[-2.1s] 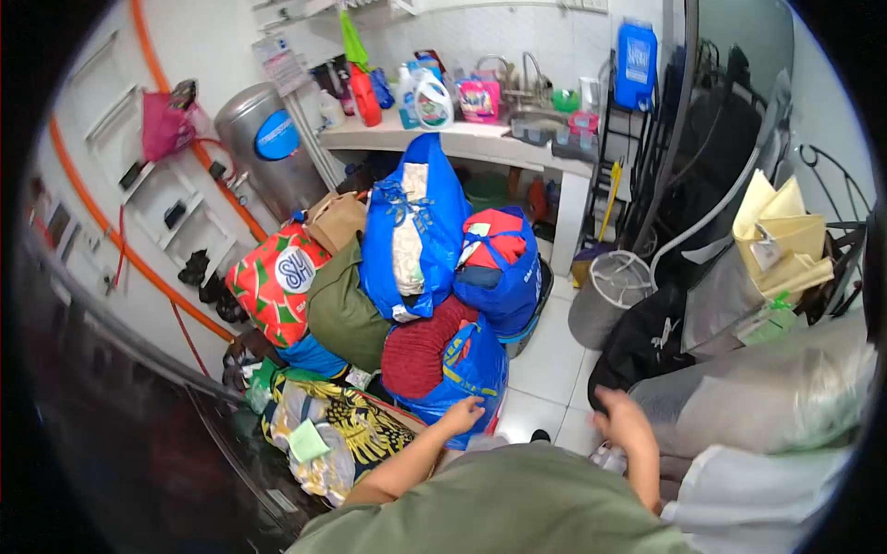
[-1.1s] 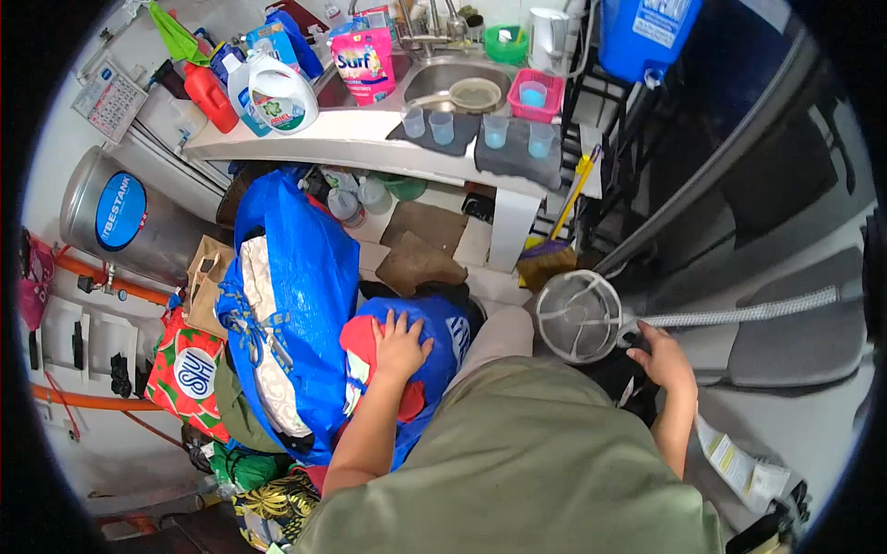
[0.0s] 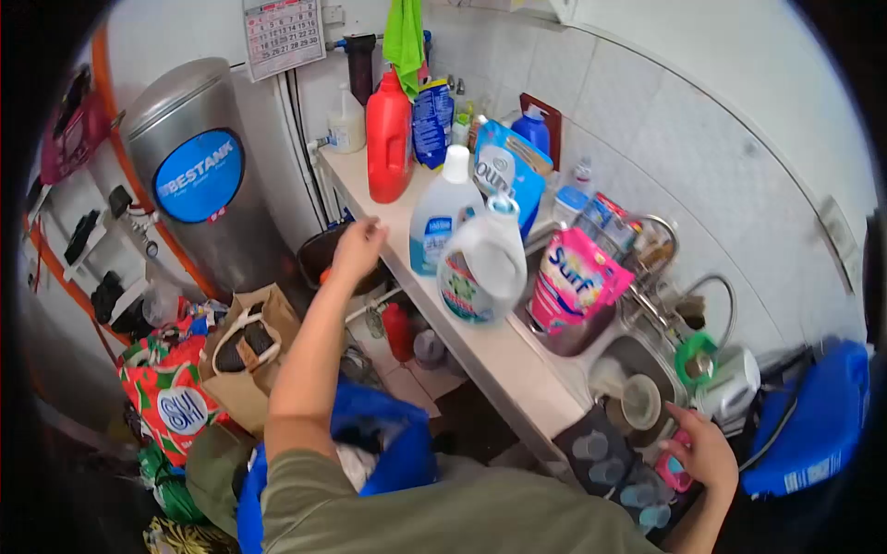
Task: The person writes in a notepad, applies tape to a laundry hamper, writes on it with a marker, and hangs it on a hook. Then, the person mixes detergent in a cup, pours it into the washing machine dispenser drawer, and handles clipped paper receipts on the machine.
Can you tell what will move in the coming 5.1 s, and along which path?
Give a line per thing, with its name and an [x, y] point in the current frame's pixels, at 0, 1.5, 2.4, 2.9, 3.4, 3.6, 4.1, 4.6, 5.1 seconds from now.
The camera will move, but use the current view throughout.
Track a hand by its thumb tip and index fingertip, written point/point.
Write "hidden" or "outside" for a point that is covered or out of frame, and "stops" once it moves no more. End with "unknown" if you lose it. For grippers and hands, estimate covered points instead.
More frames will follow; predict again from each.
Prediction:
Champion liquid detergent pouch: [432, 122] [434, 119] [371, 199] [617, 320] [759, 406] [773, 443] [731, 519] [676, 536] [640, 544]
small white pouch cap: hidden hidden hidden hidden hidden hidden [742, 447] [672, 466] [646, 500]
left hand: [383, 225]/[370, 216] [422, 113]/[416, 110] [349, 63]/[342, 64] unknown
right hand: [665, 452]/[676, 409] [644, 400]/[659, 376] [691, 374]/[693, 347] unknown

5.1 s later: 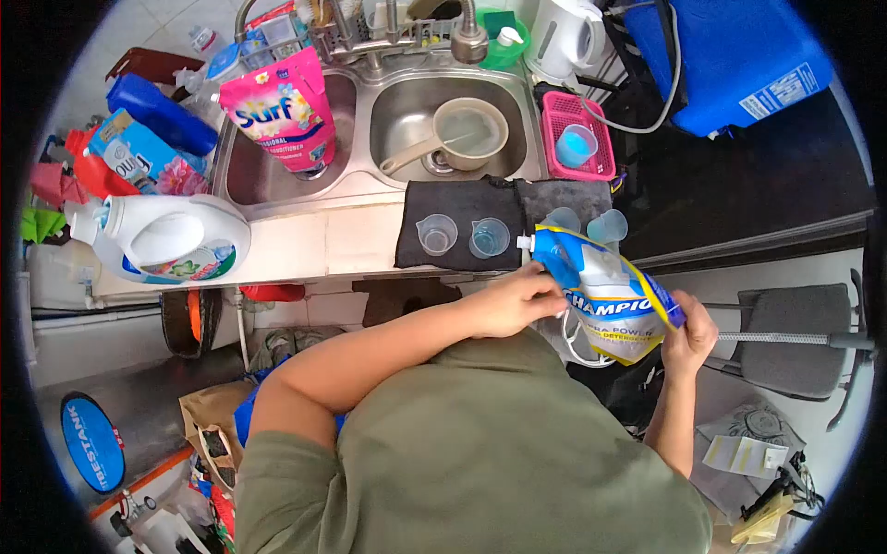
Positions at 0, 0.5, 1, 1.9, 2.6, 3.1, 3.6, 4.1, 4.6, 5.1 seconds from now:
Champion liquid detergent pouch: [610, 295] [598, 289] [590, 287] [587, 282] [585, 279] [585, 277] [582, 275] [582, 273] [587, 273] [599, 276]
small white pouch cap: [554, 255] [565, 290] [561, 290] [560, 287] [558, 287] [557, 286] [556, 284] [556, 283] [556, 282] [551, 289]
left hand: [558, 310]/[553, 311] [561, 278]/[574, 279] [558, 279]/[574, 276] [556, 274]/[575, 272] [554, 273]/[575, 275] [552, 270]/[577, 274] [549, 268]/[575, 273] [549, 266]/[575, 272] [550, 267]/[574, 273] [552, 280]/[561, 283]
right hand: [675, 310]/[673, 298] [660, 309]/[656, 290] [650, 300]/[646, 285] [648, 284]/[643, 272] [643, 272]/[645, 264] [642, 269]/[645, 259] [639, 264]/[642, 254] [638, 265]/[642, 256] [649, 272]/[652, 262] [660, 292]/[662, 285]

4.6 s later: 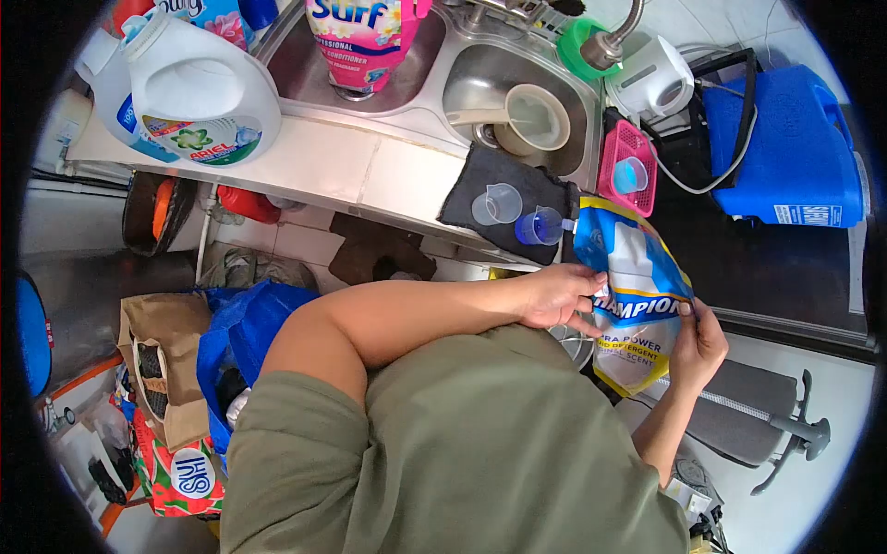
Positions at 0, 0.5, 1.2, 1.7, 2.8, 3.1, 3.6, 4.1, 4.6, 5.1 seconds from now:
Champion liquid detergent pouch: [633, 291] [629, 295] [599, 301] [597, 301] [640, 298] [725, 239] hidden hidden [92, 73] hidden
small white pouch cap: [603, 289] [596, 294] [553, 213] [582, 219] [639, 201] [754, 102] hidden hidden hidden hidden
left hand: [607, 274]/[617, 287] [603, 286]/[603, 292] [555, 224]/[557, 211] [580, 216]/[572, 213] [649, 196]/[624, 204] [767, 119]/[730, 95] unknown
right hand: [684, 307]/[688, 301] [681, 326]/[683, 321] [656, 337]/[658, 333] [654, 339]/[657, 332] [709, 345]/[710, 340] [791, 319]/[790, 306] unknown

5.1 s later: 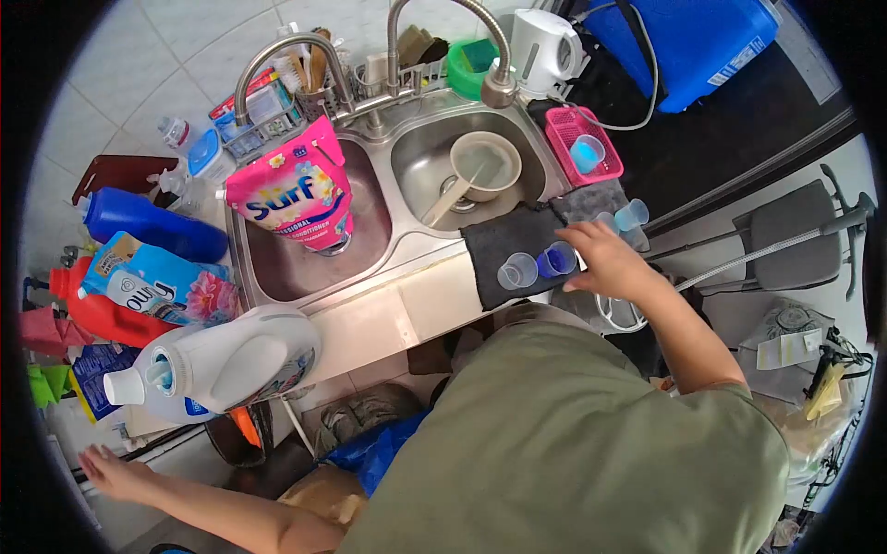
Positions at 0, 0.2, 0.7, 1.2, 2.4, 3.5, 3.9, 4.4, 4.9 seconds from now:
clear plastic measuring cup: [557, 259] [555, 261] [513, 152] [481, 130] [455, 206] [484, 197] [490, 200] [497, 196] [505, 200]
thin stirring stick: [480, 170] [480, 170] [480, 170] [480, 170] hidden [510, 167] [498, 174] [508, 176] [524, 183]
left hand: [87, 445]/[84, 446] [182, 433]/[154, 412] [420, 89]/[410, 74] [431, 97]/[425, 90] [466, 225]/[432, 197] [490, 229]/[456, 201] [493, 235]/[460, 206] [502, 233]/[468, 201] [510, 232]/[477, 201]
right hand: [574, 279]/[566, 231] [562, 278]/[559, 240] [521, 156]/[532, 103] [492, 130]/[500, 72] [469, 168]/[456, 148] [539, 144]/[532, 139] [505, 169]/[502, 166] [519, 169]/[513, 166] [532, 171]/[527, 169]

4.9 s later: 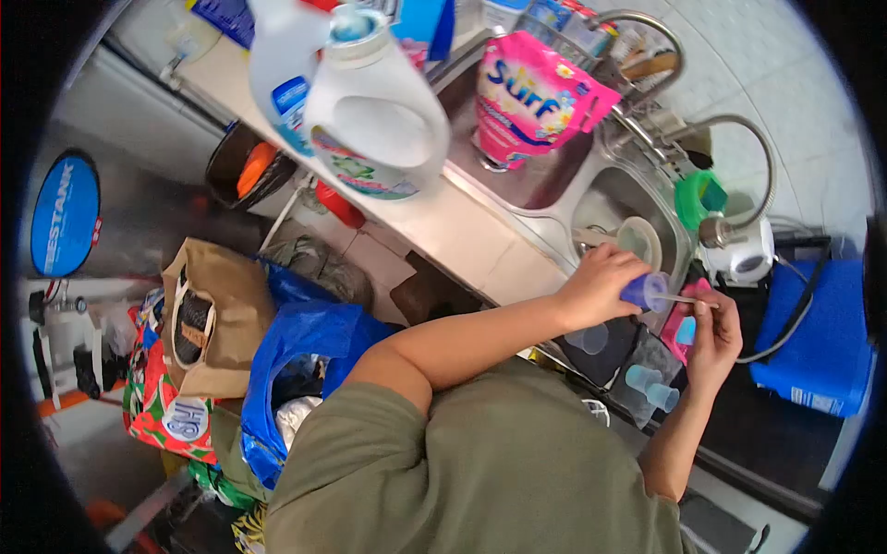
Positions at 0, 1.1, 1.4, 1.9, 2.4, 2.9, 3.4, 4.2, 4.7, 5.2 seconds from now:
clear plastic measuring cup: [646, 291] [683, 309] [699, 310] [690, 288] [730, 409] outside outside outside outside outside
thin stirring stick: [683, 299] [735, 333] [767, 373] hidden hidden hidden hidden hidden hidden hidden
left hand: [633, 311]/[645, 270] [668, 334]/[681, 293] [692, 335]/[699, 297] [682, 314]/[692, 275] [713, 428]/[739, 395] outside outside outside outside outside
right hand: [700, 300]/[699, 295] [740, 332]/[740, 326] [774, 381]/[776, 375] [713, 318]/[732, 298] [648, 473]/[658, 468] [451, 539]/[449, 537] [474, 528]/[470, 523] outside outside outside

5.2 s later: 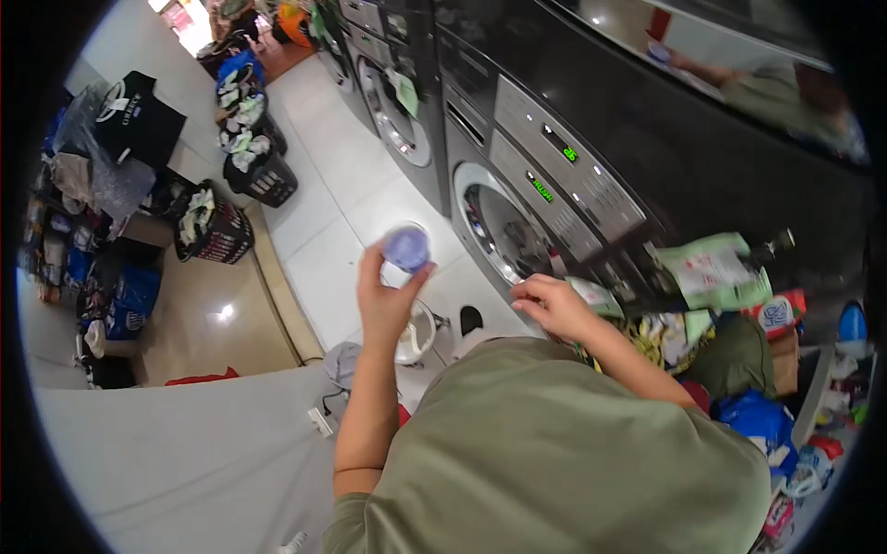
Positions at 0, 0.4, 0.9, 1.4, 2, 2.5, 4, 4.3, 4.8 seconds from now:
clear plastic measuring cup: [406, 249] [442, 192] [468, 157] [406, 100] [391, 89] [388, 125] [438, 106] [427, 109] [423, 108]
green and white paper receipts: [405, 91] [405, 91] [405, 91] [405, 91] [389, 87] [383, 70] stops
washing machine dispenser drawer: [466, 130] [466, 130] [466, 130] [466, 130] [466, 130] [466, 130] [423, 135] stops
left hand: [430, 268]/[401, 242] [452, 223]/[431, 183] [458, 184]/[462, 144] [368, 113]/[369, 98] [385, 89]/[387, 90] [385, 115]/[385, 117] [386, 143]/[388, 162] stops
right hand: [520, 307]/[519, 293] [453, 220]/[451, 163] [458, 169]/[473, 140] [392, 110]/[418, 92] [378, 99]/[401, 83] [375, 131]/[399, 120] [422, 112]/[449, 108] [419, 118]/[446, 114] [421, 122]/[440, 107]

